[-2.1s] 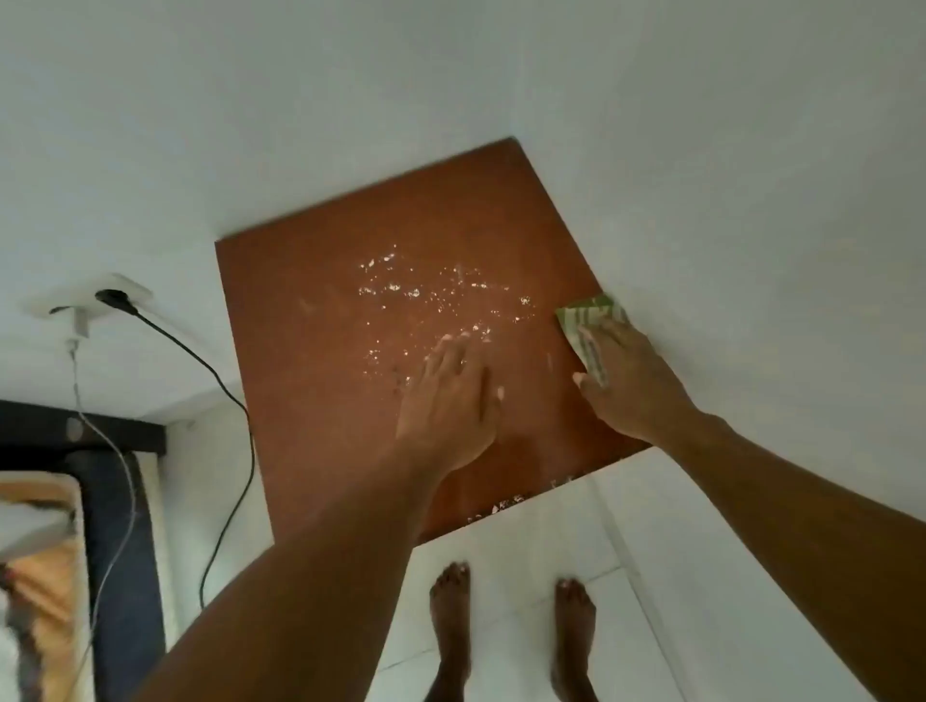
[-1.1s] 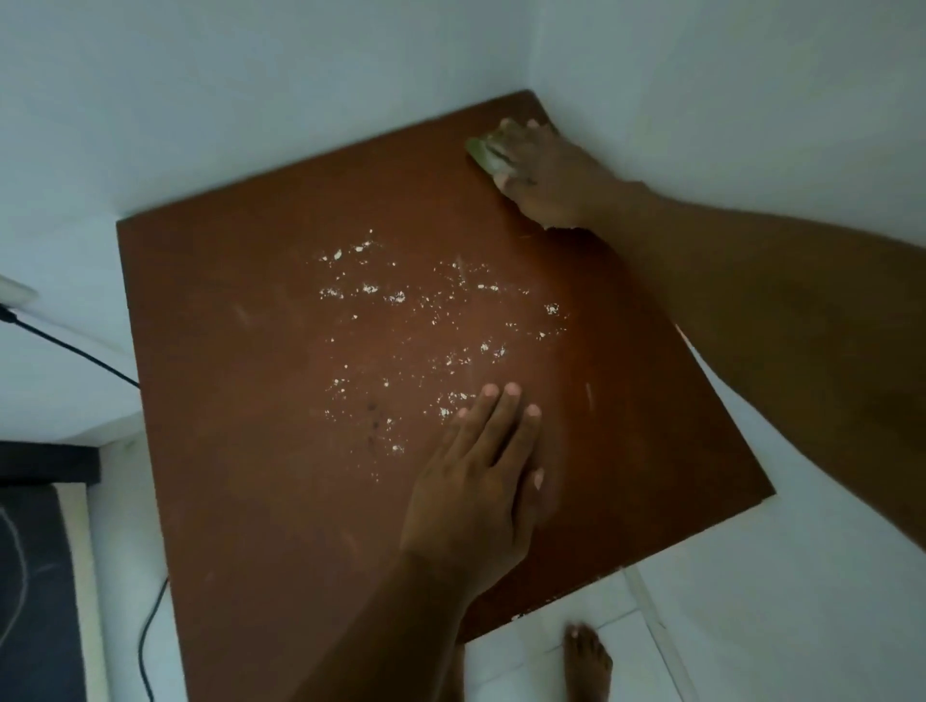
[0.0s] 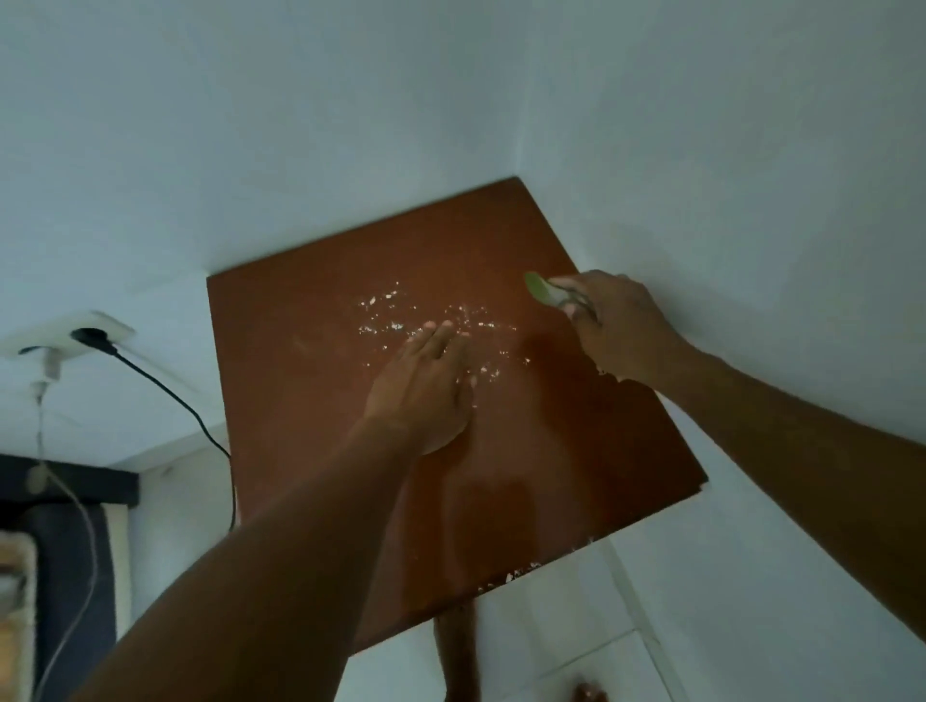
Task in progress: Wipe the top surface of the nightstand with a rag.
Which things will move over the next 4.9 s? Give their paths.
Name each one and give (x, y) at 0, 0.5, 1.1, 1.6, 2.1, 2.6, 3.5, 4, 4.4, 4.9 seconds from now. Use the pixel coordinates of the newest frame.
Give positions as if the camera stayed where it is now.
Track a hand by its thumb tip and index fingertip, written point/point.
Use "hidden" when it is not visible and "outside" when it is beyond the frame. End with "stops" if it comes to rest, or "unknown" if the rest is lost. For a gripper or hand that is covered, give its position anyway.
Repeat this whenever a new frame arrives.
green and white striped rag: (554, 294) (457, 220) (523, 451) (492, 369) (436, 287) (488, 540) (395, 237) (409, 469) (438, 597) (351, 253)
left hand: (469, 371)/(467, 329) (440, 290)/(440, 274) (440, 300)/(439, 271) (388, 382)/(373, 338) (425, 444)/(385, 390) (427, 443)/(381, 388) (353, 429)/(301, 371) (359, 427)/(311, 372) (363, 422)/(313, 367) (321, 429)/(305, 377)
right hand: (570, 300)/(551, 273) (466, 227)/(459, 209) (557, 478)/(519, 435) (529, 384)/(494, 349) (457, 304)/(439, 274) (545, 561)/(485, 525) (407, 244)/(400, 215) (444, 487)/(408, 453) (498, 608)/(433, 585) (371, 261)/(355, 241)

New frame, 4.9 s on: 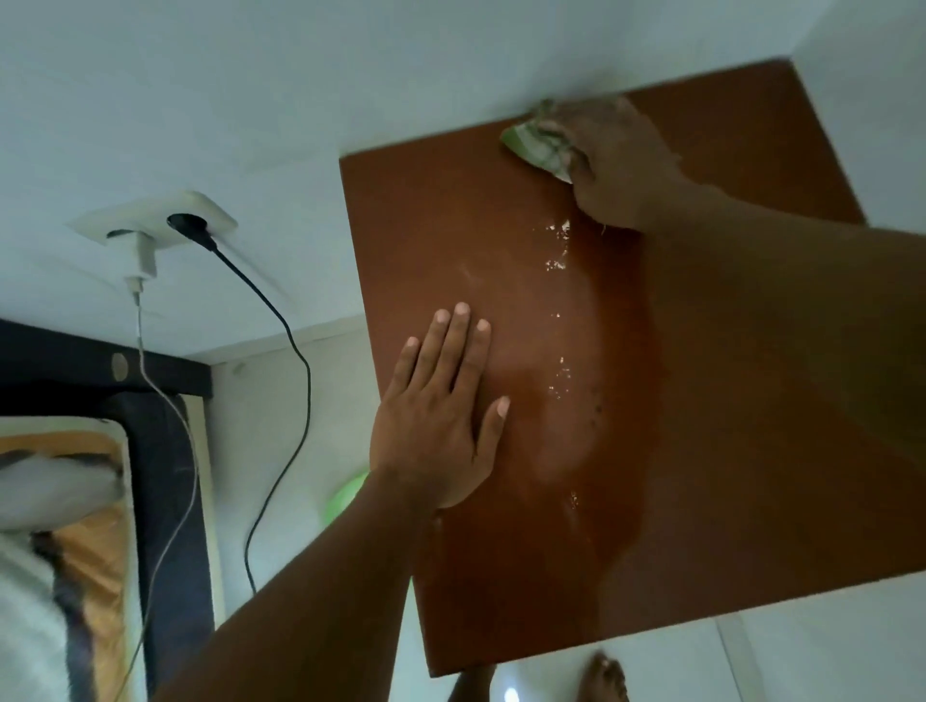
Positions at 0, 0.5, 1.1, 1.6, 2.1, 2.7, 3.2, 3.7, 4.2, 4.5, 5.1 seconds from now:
green and white striped rag: (540, 148) (532, 333) (596, 636) (468, 187) (454, 388) (547, 470) (393, 194) (384, 261) (444, 531) (485, 602) (424, 277)
left hand: (499, 393)/(476, 321) (490, 395)/(477, 325) (452, 464)/(431, 388) (413, 425)/(419, 366) (414, 427)/(420, 367) (411, 414)/(421, 351) (344, 368)/(361, 315) (337, 383)/(376, 314) (342, 380)/(373, 299) (345, 389)/(368, 297) (342, 377)/(373, 295)
right hand: (573, 164)/(543, 130) (572, 358)/(540, 313) (662, 664)/(607, 634) (483, 192)/(470, 156) (499, 425)/(452, 382) (602, 483)/(543, 443) (383, 155)/(387, 144) (395, 282)/(395, 233) (459, 601)/(430, 531) (520, 678)/(475, 617) (427, 305)/(439, 257)

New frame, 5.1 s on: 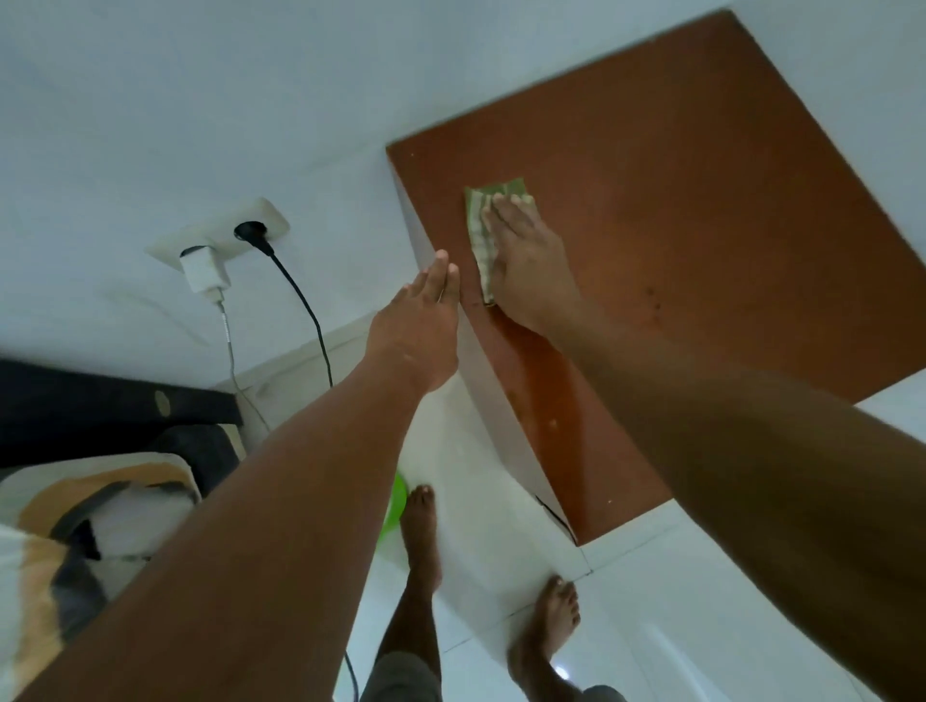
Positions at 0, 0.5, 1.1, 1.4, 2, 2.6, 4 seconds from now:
green and white striped rag: (489, 229) (567, 474) (546, 232) (410, 155) (495, 289) (760, 479) (702, 441)
left hand: (437, 328)/(450, 252) (436, 334)/(451, 258) (435, 332)/(452, 250) (431, 328)/(449, 246) (430, 333)/(457, 256) (528, 340)/(524, 276) (612, 408)/(587, 344)
right hand: (500, 250)/(495, 211) (601, 527)/(569, 479) (576, 244)/(563, 207) (429, 160)/(418, 136) (510, 310)/(487, 266) (760, 503)/(756, 462) (670, 486)/(696, 443)

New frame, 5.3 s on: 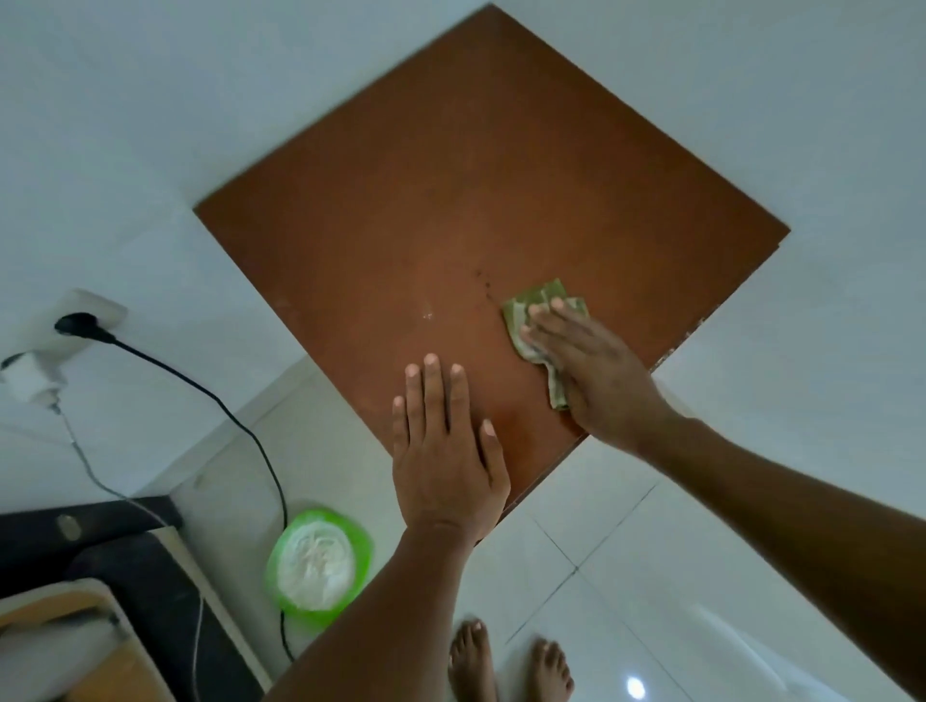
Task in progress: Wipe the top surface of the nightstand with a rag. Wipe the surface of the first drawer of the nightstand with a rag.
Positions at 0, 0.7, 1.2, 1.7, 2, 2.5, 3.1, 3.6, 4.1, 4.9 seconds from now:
green and white striped rag: (534, 330) (394, 251) (578, 546) (538, 361) (588, 490) (603, 466) (511, 336) (545, 424) (568, 447) (570, 448)
left hand: (479, 419)/(447, 366) (410, 429)/(364, 404) (429, 425)/(390, 384) (442, 424)/(413, 379) (447, 423)/(416, 377) (447, 423)/(417, 379) (445, 409)/(418, 366) (452, 421)/(429, 399) (483, 536)/(460, 522) (488, 528)/(446, 518)
right hand: (564, 371)/(530, 329) (413, 268)/(392, 233) (622, 540)/(568, 535) (572, 381)/(551, 353) (586, 474)/(562, 458) (625, 439)/(569, 424) (514, 363)/(496, 313) (570, 427)/(539, 409) (571, 463)/(567, 447) (572, 462)/(570, 446)

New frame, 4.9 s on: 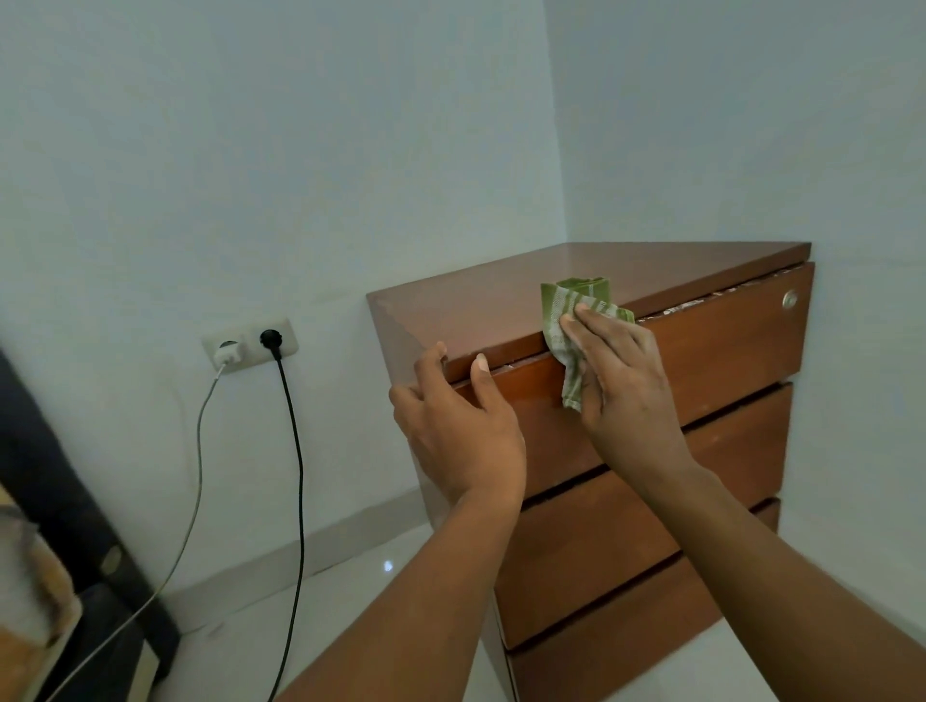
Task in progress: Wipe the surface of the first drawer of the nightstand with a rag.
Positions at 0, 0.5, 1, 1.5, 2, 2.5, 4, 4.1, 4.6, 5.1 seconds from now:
green and white striped rag: (576, 321) (576, 320) (575, 320) (574, 319) (576, 321) (578, 320) (589, 315) stops
brown wooden drawer with round lock: (673, 373) (673, 373) (673, 373) (673, 373) (673, 373) (673, 373) (689, 367) stops
left hand: (474, 351)/(437, 338) (500, 373)/(449, 337) (526, 428)/(487, 369) (525, 429)/(483, 365) (538, 432)/(487, 359) (548, 441)/(489, 364) (560, 434)/(504, 347) (564, 429)/(506, 341) (565, 435)/(514, 348) (573, 438)/(521, 350)
right hand: (589, 362)/(576, 320) (586, 363)/(576, 319) (588, 361)/(576, 318) (592, 355)/(577, 317) (598, 357)/(579, 318) (597, 355)/(580, 319) (615, 346)/(596, 312) stops

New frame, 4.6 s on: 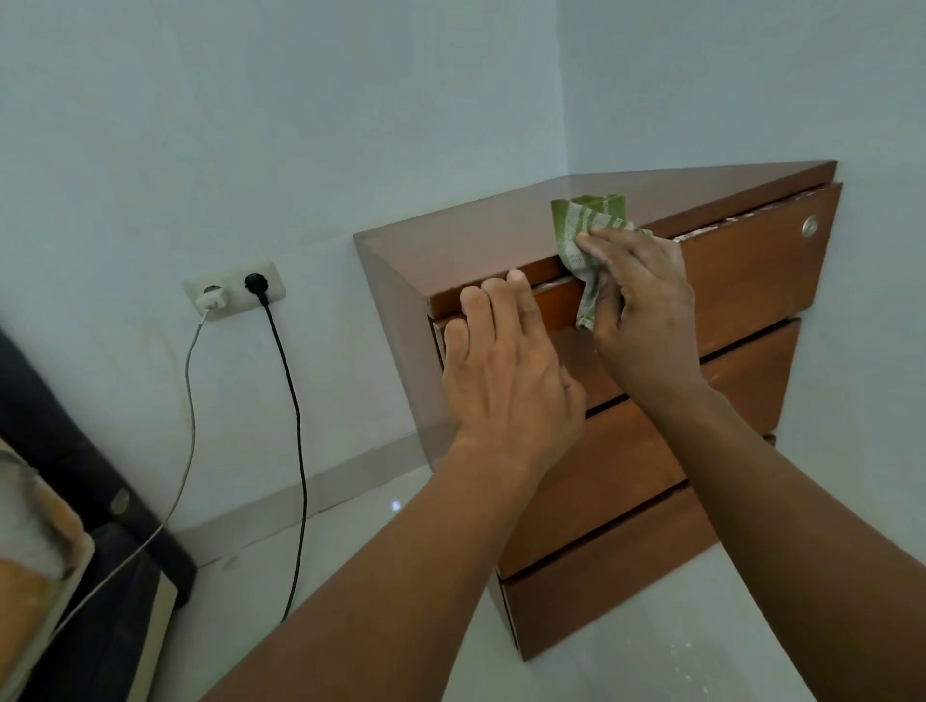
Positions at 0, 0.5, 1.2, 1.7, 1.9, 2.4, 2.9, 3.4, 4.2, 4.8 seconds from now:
green and white striped rag: (584, 239) (590, 237) (597, 241) (601, 242) (597, 243) (608, 238) (609, 238) (616, 238) (540, 341) (632, 287)
brown wooden drawer with round lock: (692, 298) (696, 299) (713, 304) (714, 304) (708, 306) (710, 306) (705, 311) (723, 332) stops
left hand: (554, 369)/(500, 278) (562, 372)/(508, 281) (583, 359)/(515, 284) (560, 368)/(496, 281) (573, 360)/(496, 281) (618, 343)/(511, 266) (578, 371)/(504, 281) (593, 335)/(515, 276) (553, 376)/(483, 256) (615, 368)/(571, 227)
right hand: (612, 273)/(591, 236) (614, 269)/(593, 236) (629, 270)/(603, 237) (627, 269)/(602, 234) (623, 271)/(600, 237) (643, 253)/(613, 224) (642, 255)/(611, 226) (650, 229)/(617, 207) (538, 336)/(511, 297) (640, 285)/(621, 260)

